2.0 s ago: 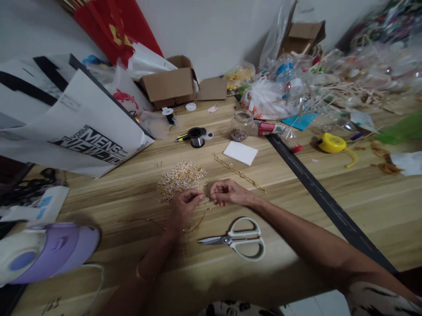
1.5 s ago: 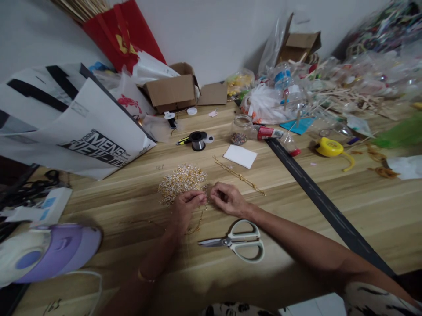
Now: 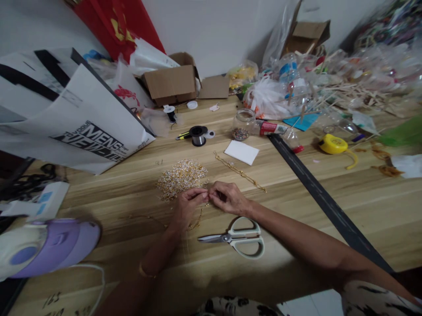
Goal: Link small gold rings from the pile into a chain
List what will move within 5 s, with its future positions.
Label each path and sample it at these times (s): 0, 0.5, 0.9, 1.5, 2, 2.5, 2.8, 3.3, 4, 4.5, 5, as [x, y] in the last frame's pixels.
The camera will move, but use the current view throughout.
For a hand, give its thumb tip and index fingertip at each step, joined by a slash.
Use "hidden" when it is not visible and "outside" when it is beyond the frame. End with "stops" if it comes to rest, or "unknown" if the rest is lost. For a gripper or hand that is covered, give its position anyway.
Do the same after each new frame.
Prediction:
right hand: [213, 197]/[213, 199] [213, 197]/[213, 198] [213, 197]/[213, 199] [213, 198]/[213, 199] [213, 197]/[213, 198] [212, 197]/[213, 199] [211, 197]/[212, 199] [210, 196]/[209, 190] [210, 198]/[213, 198] [211, 198]/[213, 198] [211, 196]/[209, 197]

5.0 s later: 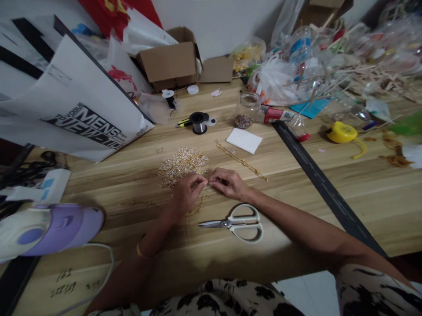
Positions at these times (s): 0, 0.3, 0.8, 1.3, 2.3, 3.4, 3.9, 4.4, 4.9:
left hand: [205, 182]/[205, 184] [197, 186]/[198, 189] [198, 189]/[196, 193] [195, 191]/[195, 197] [204, 184]/[204, 187] [205, 183]/[206, 185] [200, 179]/[200, 180] [212, 198]/[213, 193] [215, 198]/[213, 197]

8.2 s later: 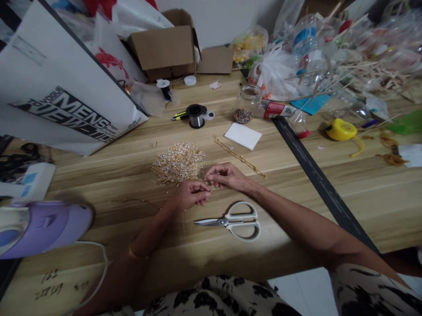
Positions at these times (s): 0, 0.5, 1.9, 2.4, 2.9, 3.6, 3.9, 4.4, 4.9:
left hand: [214, 195]/[210, 194] [214, 194]/[210, 196] [211, 196]/[211, 192] [213, 195]/[207, 193] [211, 194]/[208, 195] [210, 194]/[210, 195] [210, 193]/[211, 195] [206, 193]/[211, 194] [211, 194]/[210, 195]

